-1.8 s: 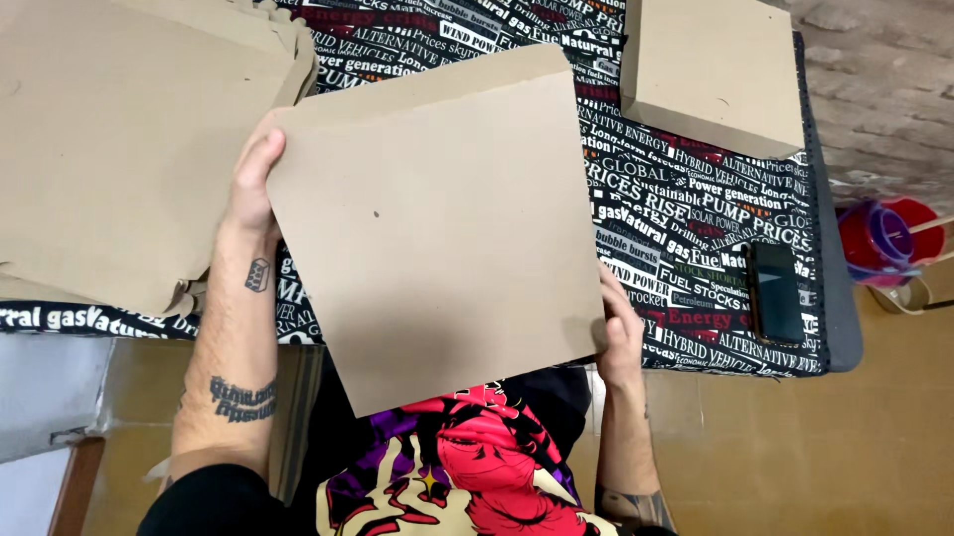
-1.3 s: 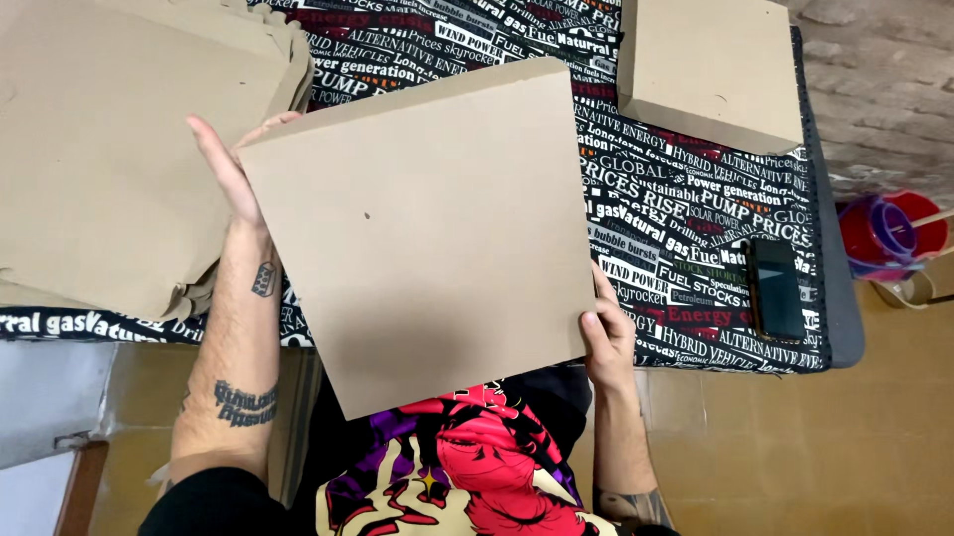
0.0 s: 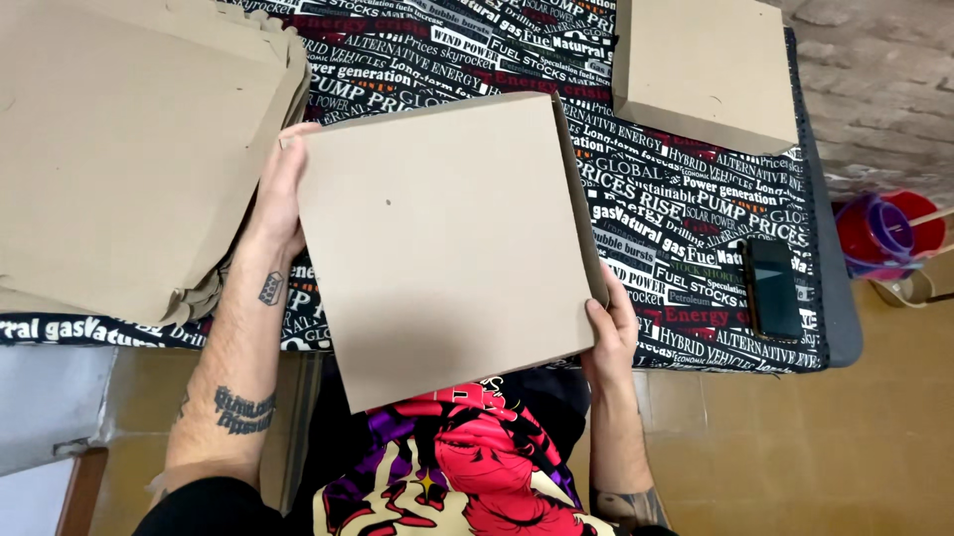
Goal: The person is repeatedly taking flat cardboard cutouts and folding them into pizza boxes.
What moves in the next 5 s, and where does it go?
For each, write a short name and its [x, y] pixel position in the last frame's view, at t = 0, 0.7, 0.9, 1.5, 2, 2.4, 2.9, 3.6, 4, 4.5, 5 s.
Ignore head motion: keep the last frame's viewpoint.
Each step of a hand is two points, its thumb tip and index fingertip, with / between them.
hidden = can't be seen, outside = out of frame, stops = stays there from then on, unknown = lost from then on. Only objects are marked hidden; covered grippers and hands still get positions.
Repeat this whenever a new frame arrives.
closed cardboard pizza box: [447, 246] [488, 240] [484, 212] [486, 125] [505, 84] [524, 33] [530, 22] [554, 55] stops
cardboard pizza box lid: [119, 152] [119, 152] [119, 152] [119, 152] [119, 152] [119, 152] [109, 150] [184, 167] [449, 254] [462, 252] [451, 251]
left hand: [296, 134]/[315, 126] [361, 155]/[344, 124] [354, 151]/[331, 130] [379, 177]/[338, 149] [393, 199]/[366, 152] [385, 210]/[380, 185] [227, 241]/[201, 253] [300, 261]/[299, 271] [495, 391]/[485, 386] [484, 441]/[476, 387] [374, 376]/[385, 348]
right hand: [591, 304]/[604, 264] [637, 281]/[637, 246] [650, 259]/[677, 241] [527, 255]/[537, 219] [556, 188]/[566, 158] [577, 119]/[584, 100] [577, 92]/[599, 54] [545, 242]/[546, 211] [629, 242]/[625, 223] [638, 258]/[636, 231] [633, 249]/[621, 226]

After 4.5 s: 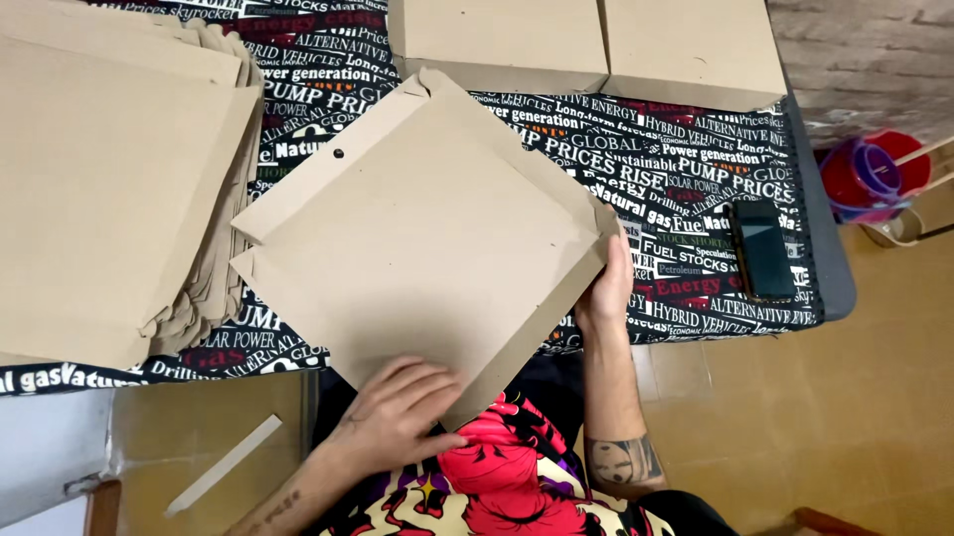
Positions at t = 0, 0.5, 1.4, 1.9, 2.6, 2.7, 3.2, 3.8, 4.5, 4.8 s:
cardboard pizza box lid: [425, 256] [415, 255] [425, 241] [442, 228] [415, 220] [419, 216] [418, 211] [432, 206] [436, 208] [452, 224]
left hand: [473, 442]/[460, 388] [360, 387]/[366, 359] [419, 398]/[397, 358] [428, 386]/[422, 357] [412, 378]/[412, 371] [414, 379]/[414, 371] [417, 382]/[407, 376] [436, 369]/[410, 357] [432, 367]/[404, 351] [391, 332]/[388, 317]
right hand: [613, 237]/[610, 208] [607, 228]/[594, 205] [613, 221]/[593, 207] [640, 228]/[618, 214] [539, 303]/[546, 255] [468, 371]/[465, 334] [452, 340]/[462, 339] [454, 344]/[458, 342] [453, 348]/[457, 345] [494, 363]/[499, 363]

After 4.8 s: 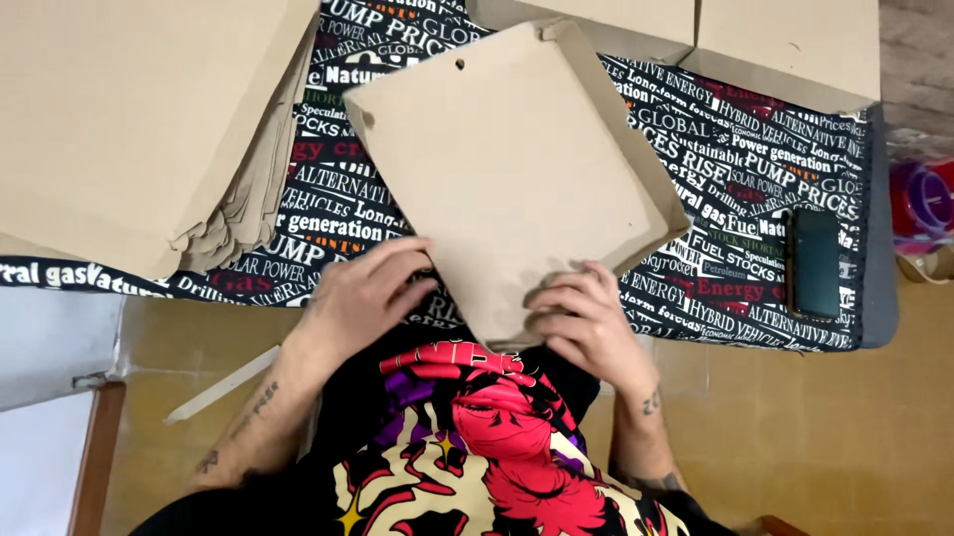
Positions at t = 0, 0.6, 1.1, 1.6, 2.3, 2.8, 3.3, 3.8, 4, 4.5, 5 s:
cardboard pizza box lid: [514, 182] [594, 196] [592, 191] [595, 188] [551, 229] [544, 178] [544, 189] [548, 194] [550, 216] stops
left hand: [431, 285]/[429, 269] [479, 330]/[481, 292] [481, 318]/[476, 314] [487, 307]/[480, 305] [403, 244]/[417, 241] [417, 274]/[431, 267] [411, 294]/[412, 292] [430, 308]/[428, 278] [267, 223]/[242, 191] [71, 219]/[60, 294] [64, 229]/[52, 268]
right hand: [530, 334]/[533, 335] [590, 333]/[601, 292] [543, 322]/[537, 314] [555, 319]/[538, 314] [557, 375]/[550, 384] [651, 300]/[658, 271] [547, 319]/[540, 314] [532, 328]/[538, 304] [547, 348]/[541, 327] [678, 314]/[671, 338] [670, 319]/[659, 324]

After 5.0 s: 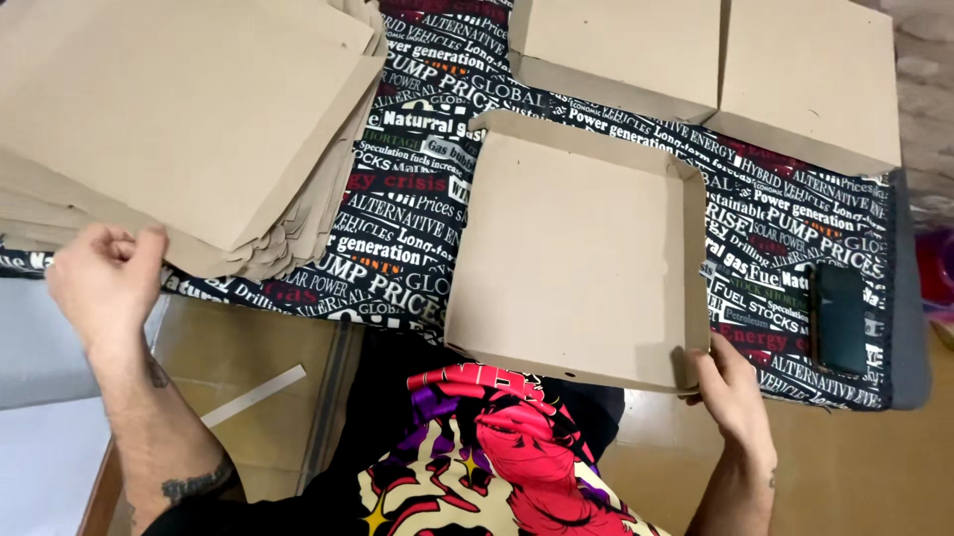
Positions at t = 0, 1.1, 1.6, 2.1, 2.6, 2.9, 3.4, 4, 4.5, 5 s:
cardboard pizza box lid: [578, 253] [603, 246] [604, 246] [602, 242] [624, 238] [683, 241] [673, 236] stops
cardboard pizza box base: [171, 97] [171, 97] [171, 97] [171, 97] [171, 97] [171, 97] [158, 109] [392, 182] [395, 168] [406, 165]
left hand: [149, 230]/[133, 264] [505, 110]/[512, 103] [512, 111]/[511, 113] [511, 102]/[511, 108] [517, 114]/[525, 103] [439, 164]/[435, 124] [262, 185]/[248, 198] [443, 304]/[448, 297] [345, 343]/[328, 335] [378, 334]/[362, 320]
right hand: [694, 354]/[683, 359] [722, 342]/[702, 302] [720, 340]/[702, 303] [722, 338]/[704, 299] [752, 338]/[728, 308] [791, 355]/[777, 343] [792, 340]/[803, 327] [467, 299]/[466, 252] [443, 288]/[454, 276] [429, 300]/[434, 289]

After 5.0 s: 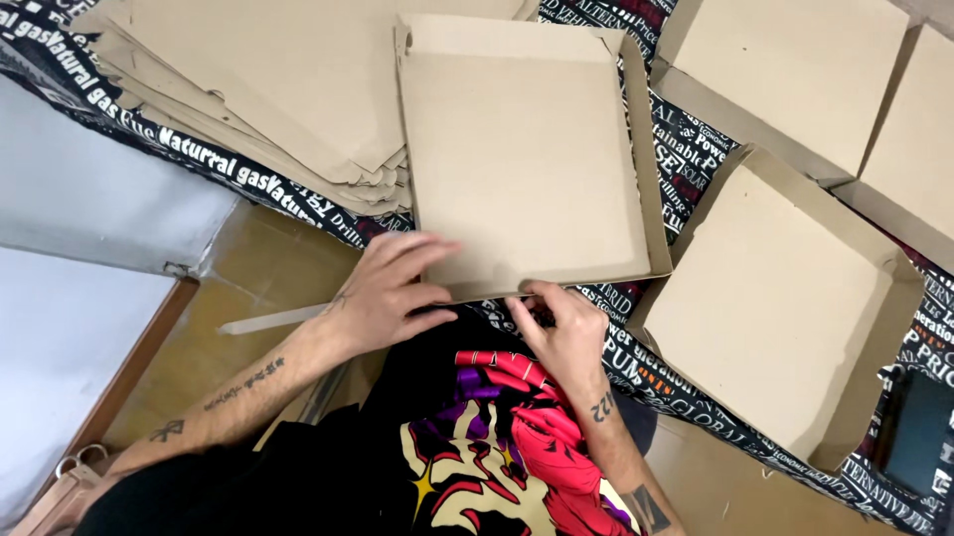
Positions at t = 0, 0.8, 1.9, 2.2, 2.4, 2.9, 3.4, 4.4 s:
cardboard pizza box base: [529, 161] [533, 166] [496, 125] [493, 128] [503, 135] [510, 151] [519, 169] [566, 322]
left hand: [459, 317]/[446, 298] [465, 328]/[455, 287] [316, 162]/[337, 143] [333, 146]/[340, 140] [339, 158]/[353, 138] [340, 165]/[352, 167] [367, 199]/[366, 186] [344, 186]/[355, 189]
right hand: [512, 298]/[521, 288] [511, 303]/[516, 291] [550, 283]/[554, 277] [534, 292]/[537, 286] [529, 296]/[531, 290] [536, 316]/[536, 308] [522, 349]/[527, 330] [882, 224]/[787, 186]

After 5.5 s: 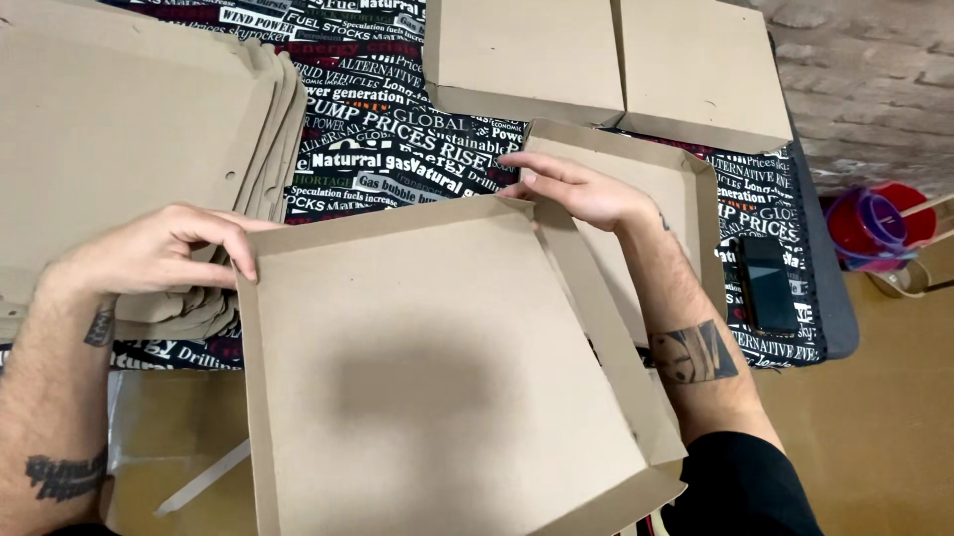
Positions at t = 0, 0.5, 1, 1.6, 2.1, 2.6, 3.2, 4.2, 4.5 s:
cardboard pizza box lid: [648, 246] [648, 246] [648, 246] [615, 238] [648, 232] [713, 190] [713, 190] [525, 222] [525, 223]
cardboard pizza box base: [447, 387] [446, 390] [424, 328] [323, 173] [381, 183] [443, 211] [487, 229] hidden hidden
left hand: [240, 282]/[249, 285] [241, 280]/[249, 282] [187, 271]/[195, 272] [176, 301]/[168, 295] [249, 319]/[242, 314] [351, 328]/[343, 320] [383, 349]/[380, 339] [411, 341]/[401, 274] [410, 334]/[402, 271]
right hand: [523, 175]/[498, 161] [478, 174]/[458, 178] [661, 151]/[653, 116] [705, 345]/[708, 367] [785, 314]/[764, 298] [858, 300]/[847, 256] [820, 261]/[856, 221] [400, 326]/[406, 288] [405, 323]/[406, 292]

